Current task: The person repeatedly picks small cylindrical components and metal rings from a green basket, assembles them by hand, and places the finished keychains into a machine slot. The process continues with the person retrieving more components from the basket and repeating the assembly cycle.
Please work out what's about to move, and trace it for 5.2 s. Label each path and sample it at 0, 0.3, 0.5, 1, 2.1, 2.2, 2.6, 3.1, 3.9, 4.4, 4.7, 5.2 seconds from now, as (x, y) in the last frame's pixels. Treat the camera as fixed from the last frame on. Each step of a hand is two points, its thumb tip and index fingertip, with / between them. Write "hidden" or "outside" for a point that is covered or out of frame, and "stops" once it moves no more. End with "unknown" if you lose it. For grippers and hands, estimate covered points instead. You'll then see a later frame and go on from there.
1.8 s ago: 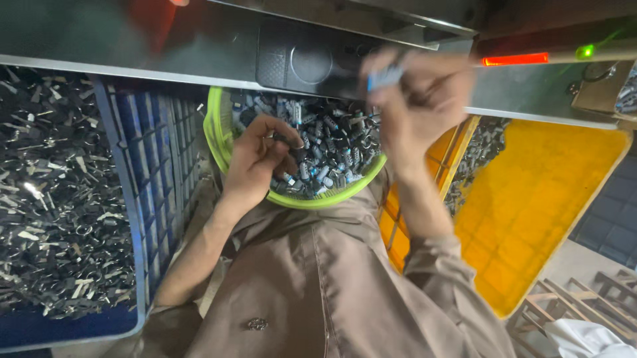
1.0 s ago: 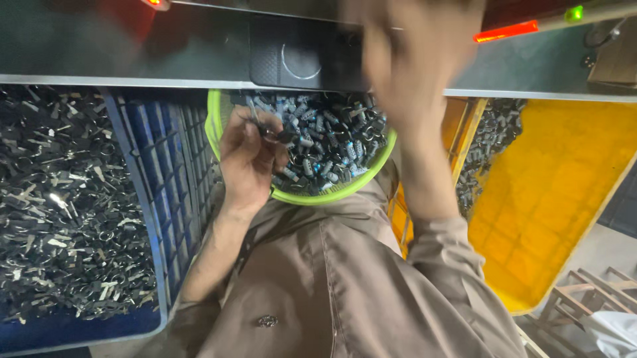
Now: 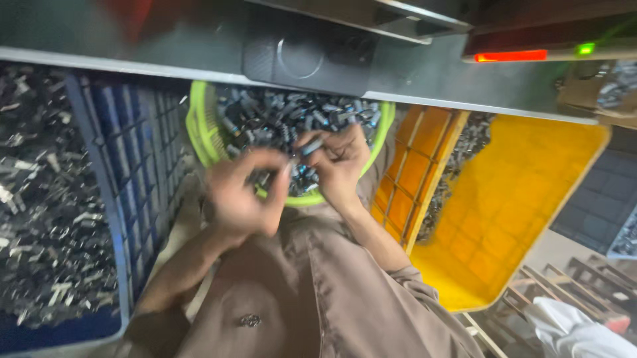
small grey cylinder with blue end: (311, 147) (348, 91) hidden hidden hidden hidden hidden hidden hidden hidden hidden hidden
black-headed keys on metal rings: (279, 171) (269, 152) (280, 160) (283, 166) (253, 188) (235, 185) (244, 195) (239, 193) hidden hidden hidden hidden
left hand: (283, 173)/(278, 164) (282, 202)/(288, 190) (281, 195)/(289, 194) (262, 199)/(270, 202) (273, 176)/(268, 170) (261, 172)/(256, 172) (246, 172)/(251, 184) (238, 166)/(246, 175) (250, 211)/(237, 179) (272, 153)/(274, 141) (289, 167)/(295, 149) (286, 165)/(289, 156)
right hand: (313, 142)/(336, 132) (351, 90)/(382, 88) unknown

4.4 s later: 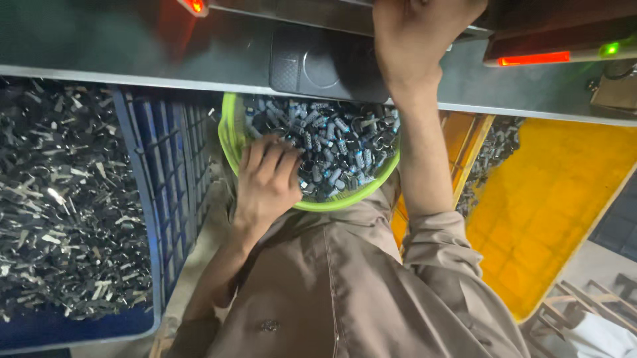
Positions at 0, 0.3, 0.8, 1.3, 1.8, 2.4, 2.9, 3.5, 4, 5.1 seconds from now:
small grey cylinder with blue end: hidden hidden hidden hidden hidden hidden hidden (313, 162) (323, 159) (401, 68)
black-headed keys on metal rings: hidden hidden (309, 173) (315, 172) (311, 178) (277, 171) (281, 167) (296, 168) (299, 179) (270, 160)
left hand: (295, 161)/(297, 149) (312, 175)/(318, 156) (309, 173)/(312, 164) (320, 183)/(315, 164) (316, 172)/(319, 165) (278, 167)/(279, 163) (288, 178)/(277, 177) (307, 177)/(287, 151) (299, 178)/(296, 169) (275, 163)/(264, 151)

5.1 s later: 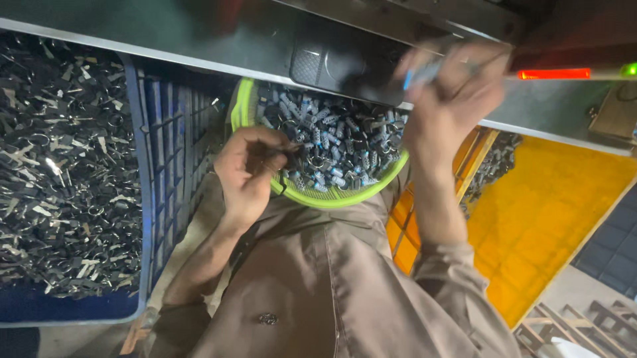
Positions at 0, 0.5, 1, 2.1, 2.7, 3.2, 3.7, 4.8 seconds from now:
black-headed keys on metal rings: (281, 152) (272, 151) (275, 145) (270, 157) (272, 157) (275, 157) (301, 165) (313, 174)
left hand: (285, 155)/(276, 142) (285, 160)/(276, 152) (286, 155)/(267, 157) (279, 169)/(260, 162) (268, 160)/(247, 149) (261, 165)/(243, 142) (305, 172)/(303, 155) (315, 213)/(318, 201)

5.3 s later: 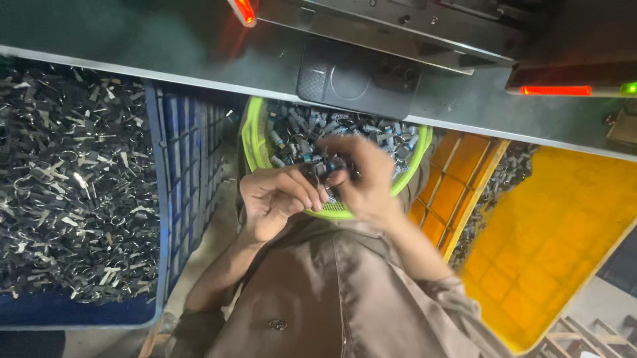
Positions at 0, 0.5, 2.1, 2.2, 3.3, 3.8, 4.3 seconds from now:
small grey cylinder with blue end: (328, 166) (344, 172) hidden hidden hidden hidden hidden
black-headed keys on metal rings: (310, 183) hidden (278, 190) (278, 190) hidden hidden hidden
left hand: (300, 204)/(305, 203) (314, 184)/(326, 171) (292, 195)/(296, 199) (292, 196)/(296, 200) (138, 148)/(114, 133) (299, 124)/(303, 112) (301, 151)/(314, 134)
right hand: (331, 164)/(339, 143) (347, 176)/(354, 163) (454, 70)/(459, 36) (454, 70)/(459, 36) (385, 120)/(382, 121) (472, 7)/outside (428, 68)/(439, 48)

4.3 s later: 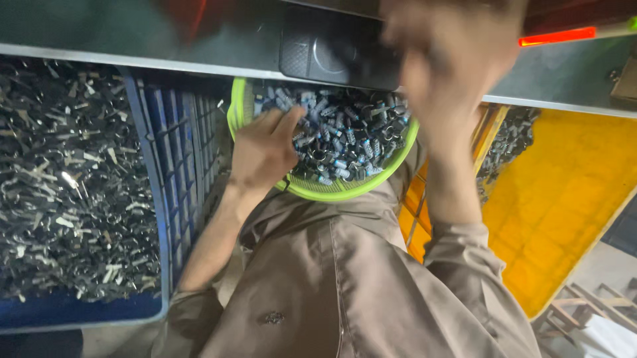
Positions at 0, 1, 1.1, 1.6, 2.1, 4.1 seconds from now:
black-headed keys on metal rings: hidden (310, 156) (308, 160) (295, 160) (278, 176) hidden
left hand: (291, 132)/(302, 113) (321, 161)/(320, 148) (321, 165)/(321, 152) (289, 156)/(295, 154) (276, 160)/(282, 164) (313, 149)/(327, 127)
right hand: (415, 30)/(425, 6) (337, 147)/(359, 138) (340, 141)/(360, 134) unknown

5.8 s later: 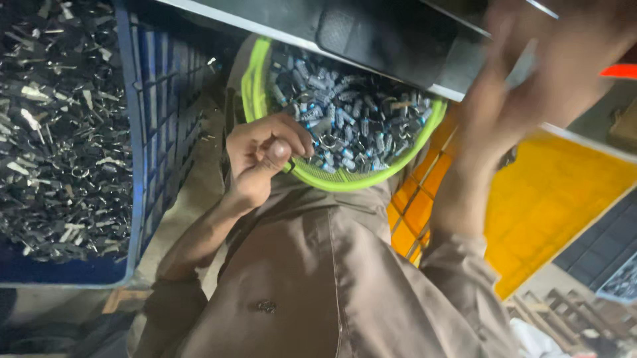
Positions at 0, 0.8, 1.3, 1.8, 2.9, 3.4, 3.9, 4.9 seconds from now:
left hand: (285, 143)/(299, 149) (225, 162)/(225, 144) (316, 122)/(319, 108) (337, 141)/(336, 129) (335, 163)/(336, 153) (322, 163)/(323, 163) (316, 170)/(318, 163) (152, 148)/(129, 109)
right hand: (491, 23)/outside (351, 134)/(361, 123) unknown

